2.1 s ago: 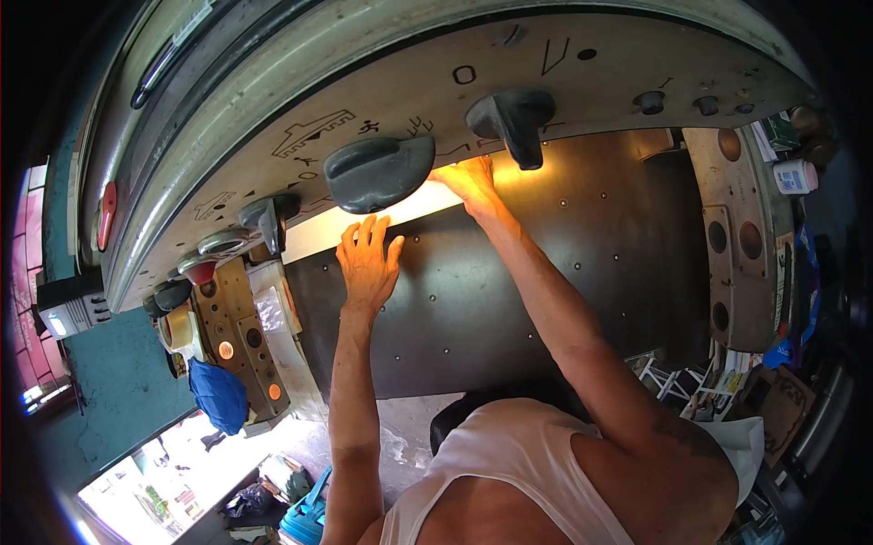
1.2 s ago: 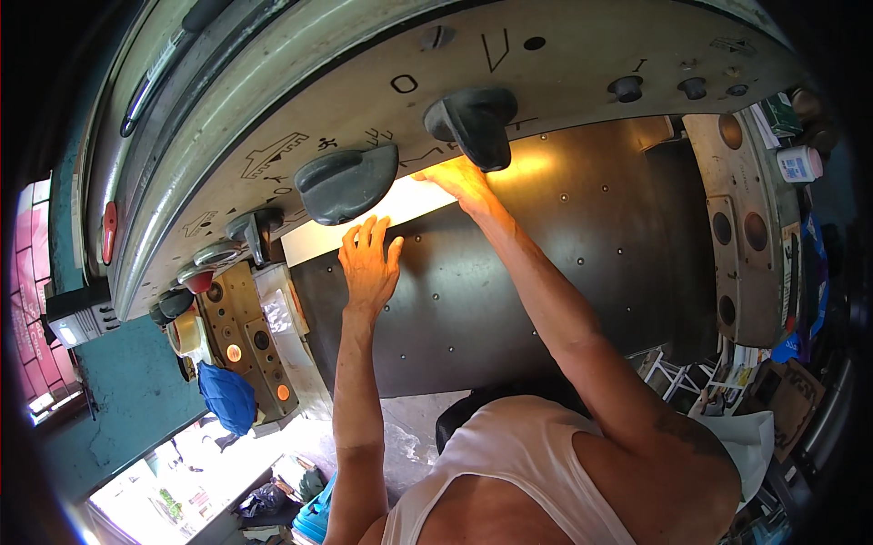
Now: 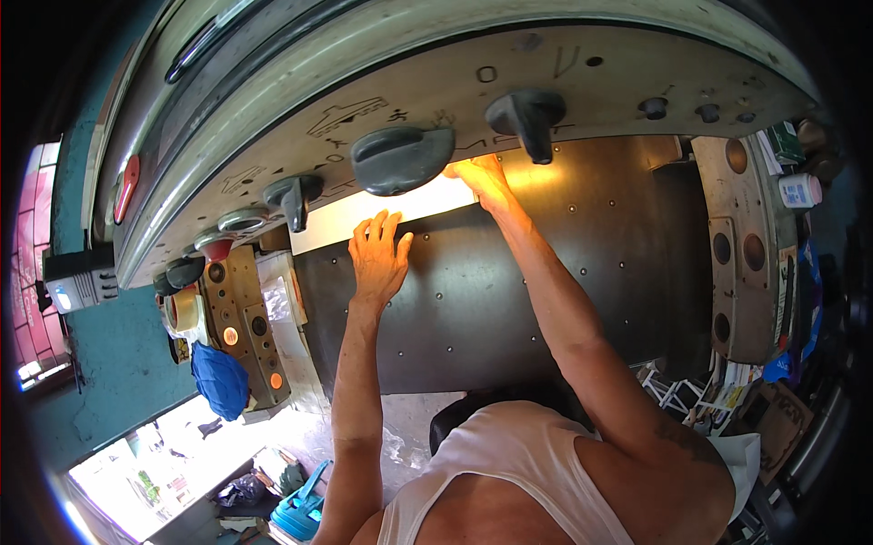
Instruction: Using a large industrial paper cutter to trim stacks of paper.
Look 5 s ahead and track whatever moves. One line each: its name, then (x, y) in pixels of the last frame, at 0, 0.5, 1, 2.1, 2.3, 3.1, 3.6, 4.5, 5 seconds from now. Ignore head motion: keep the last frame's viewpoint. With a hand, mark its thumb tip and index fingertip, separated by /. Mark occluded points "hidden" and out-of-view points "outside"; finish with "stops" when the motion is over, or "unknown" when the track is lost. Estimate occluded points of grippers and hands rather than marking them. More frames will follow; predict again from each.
white paper stack with pink bottom sheets: (430, 196) (431, 193) (439, 203) (483, 265) (495, 260) (491, 269) stops
knife with red-tipped dark handle: hidden hidden hidden hidden hidden (553, 256) (473, 219) (465, 218) (549, 214)
left hand: (407, 238)/(399, 215) (416, 237)/(406, 213) (424, 257)/(415, 237) (466, 287)/(465, 266) (473, 284)/(473, 262) (475, 292)/(471, 267) stops
right hand: (449, 171)/(460, 176) (461, 159)/(472, 152) (476, 196)/(486, 197) (627, 279)/(647, 260) (752, 305)/(768, 299) (563, 264)/(573, 281) (494, 222)/(490, 216) (490, 218)/(473, 210) (573, 216)/(569, 215)

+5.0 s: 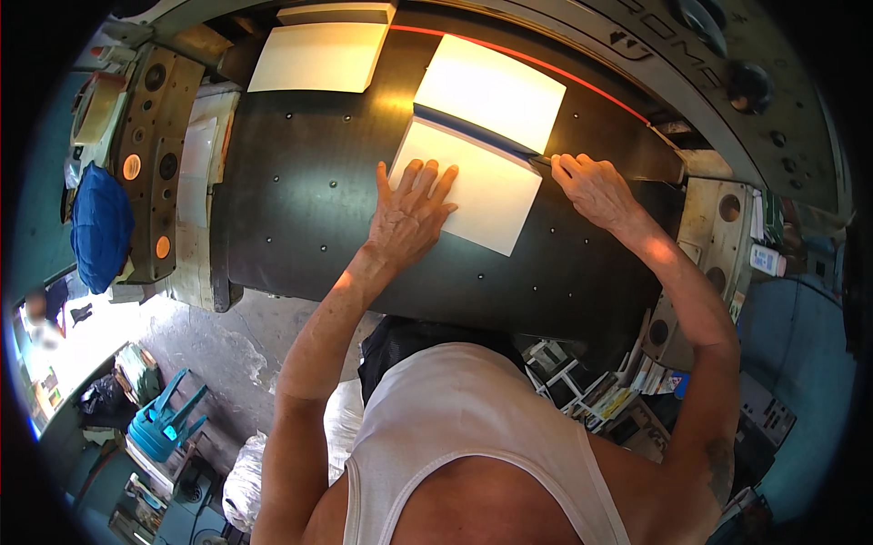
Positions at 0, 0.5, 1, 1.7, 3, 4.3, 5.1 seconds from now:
white paper stack with pink bottom sheets: (467, 187) (469, 186) (463, 186) (463, 200) (465, 201) (479, 204) (496, 205)
knife with red-tipped dark handle: (548, 162) (572, 172) (571, 188) (541, 203) (482, 140) (576, 171) (558, 181)
left hand: (449, 204)/(455, 170) (451, 203)/(457, 170) (420, 159)/(386, 123) (426, 185)/(401, 157) (441, 174)/(419, 126) (450, 178)/(425, 131) (474, 182)/(435, 126)
right hand: (570, 175)/(569, 173) (592, 186)/(590, 180) (581, 206)/(575, 204) (537, 219)/(530, 219) (500, 149)/(501, 147) (592, 187)/(592, 185) (569, 190)/(562, 186)

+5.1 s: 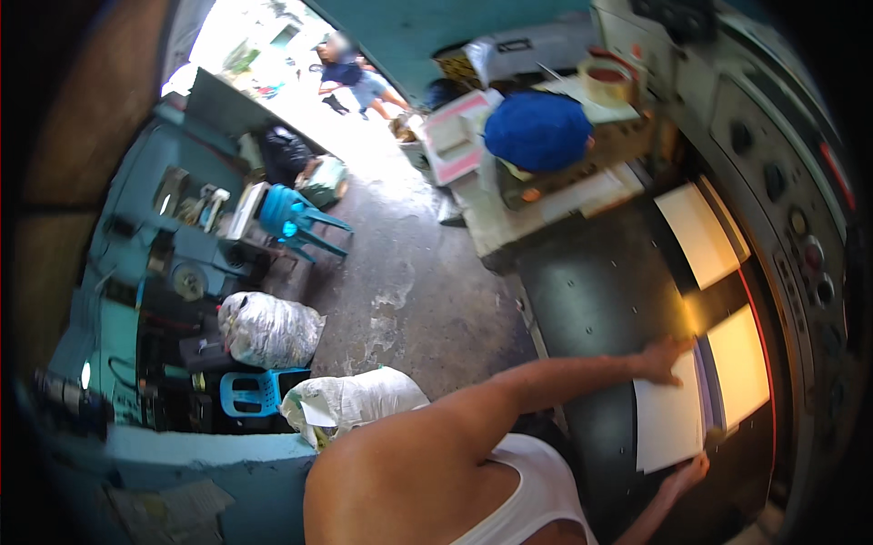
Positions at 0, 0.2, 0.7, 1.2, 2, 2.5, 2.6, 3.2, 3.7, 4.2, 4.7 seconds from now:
white paper stack with pink bottom sheets: (670, 410) (657, 387) (648, 406) stops
knife with red-tipped dark handle: (710, 430) (707, 429) (699, 426) (698, 368) (710, 406) (685, 490) (679, 499) stops
left hand: (676, 384)/(693, 331) (660, 359)/(674, 313) (653, 378)/(667, 337) (652, 376)/(669, 337) (652, 376)/(665, 336) (679, 401)/(705, 376) (688, 402)/(691, 376) (690, 378)/(689, 369) (686, 366)/(681, 368) (685, 361)/(686, 360) (679, 335)/(682, 323)
right hand: (702, 447)/(700, 442) (689, 429)/(683, 427) (687, 447)/(684, 448) (699, 383)/(701, 380) (707, 421)/(710, 420) (676, 504)/(678, 508) (671, 504)/(673, 514) (629, 437)/(621, 430) (635, 436)/(633, 436) (629, 439)/(627, 444) (682, 409)/(691, 400)

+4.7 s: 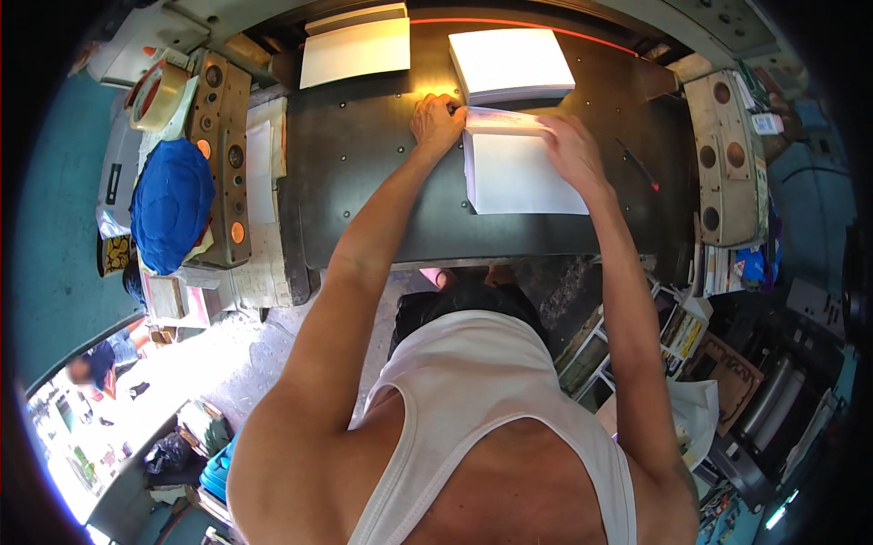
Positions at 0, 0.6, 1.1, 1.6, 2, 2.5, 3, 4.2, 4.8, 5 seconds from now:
white paper stack with pink bottom sheets: (525, 165) (532, 174) (530, 172) (532, 178) (531, 178) (530, 177) (524, 173) (529, 207) stops
left hand: (470, 111)/(458, 103) (480, 114)/(462, 111) (492, 120)/(489, 116) (481, 144)/(474, 137) (481, 152)/(480, 138) (473, 140)/(466, 126) (468, 144)/(458, 131) (484, 250)/(477, 243) (516, 237)/(494, 240) (525, 244)/(490, 242)
right hand: (549, 136)/(544, 122) (501, 116)/(495, 103) (530, 230)/(525, 238) (526, 233)/(517, 241) (537, 241)/(526, 251) (540, 253)/(523, 259) (538, 245)/(520, 254) (565, 245)/(562, 250) (560, 248)/(552, 256) (557, 246)/(524, 250)

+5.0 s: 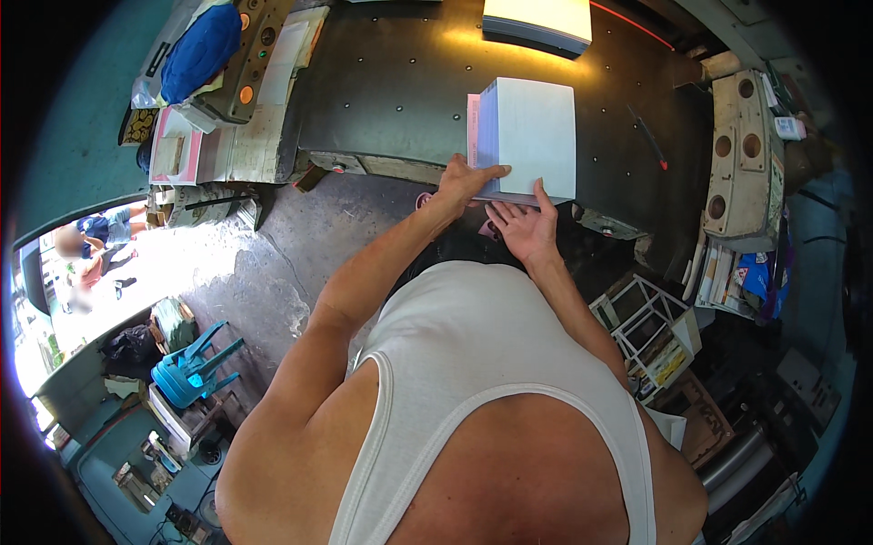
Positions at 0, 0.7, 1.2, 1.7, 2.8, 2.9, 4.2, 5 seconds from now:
white paper stack with pink bottom sheets: (527, 139) (557, 167) (569, 138) (567, 104) (573, 116) (572, 115) (557, 115) (555, 99)
left hand: (509, 169)/(478, 168) (544, 110)/(529, 140) (550, 108)/(541, 101) (521, 102)/(520, 59) (545, 120)/(536, 73) (544, 120)/(535, 76) (543, 134)/(530, 85) (565, 91)/(569, 47)
right hand: (542, 181)/(512, 188) (602, 193)/(583, 199) (598, 150)/(589, 152) (597, 142)/(624, 126) (604, 157)/(629, 129) (603, 157)/(627, 129) (590, 145)/(599, 109) (563, 127)/(578, 92)

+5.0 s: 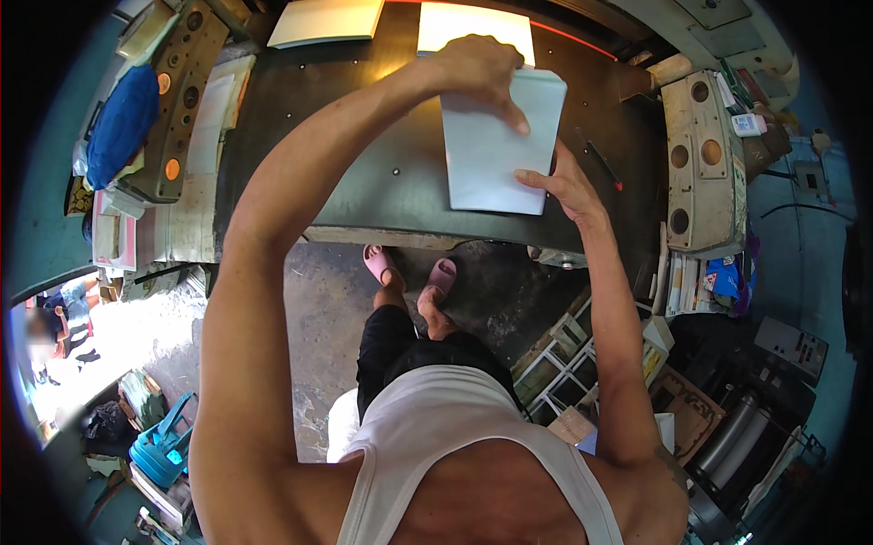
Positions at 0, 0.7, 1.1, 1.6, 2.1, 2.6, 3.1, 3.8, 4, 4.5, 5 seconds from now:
white paper stack with pink bottom sheets: (501, 140) (468, 100) (469, 94) (470, 101) (475, 105) (471, 105) (467, 116) (496, 163) (500, 171) stops
left hand: (513, 131)/(513, 78) (450, 120)/(418, 31) (452, 113)/(421, 59) (453, 120)/(421, 71) (478, 123)/(498, 66) (437, 114)/(428, 65) (434, 133)/(419, 91) (479, 128)/(465, 135) (484, 140)/(464, 147) (453, 131)/(421, 105) (449, 161)/(442, 146)
right hand: (514, 172)/(524, 127) (482, 122)/(508, 84) (476, 119)/(510, 79) (470, 133)/(495, 98) (470, 122)/(495, 87) (520, 139)/(530, 98) (519, 143)/(524, 104) (547, 157)/(536, 145) (548, 167)/(541, 156) (544, 170)/(544, 151) (546, 172)/(552, 152)

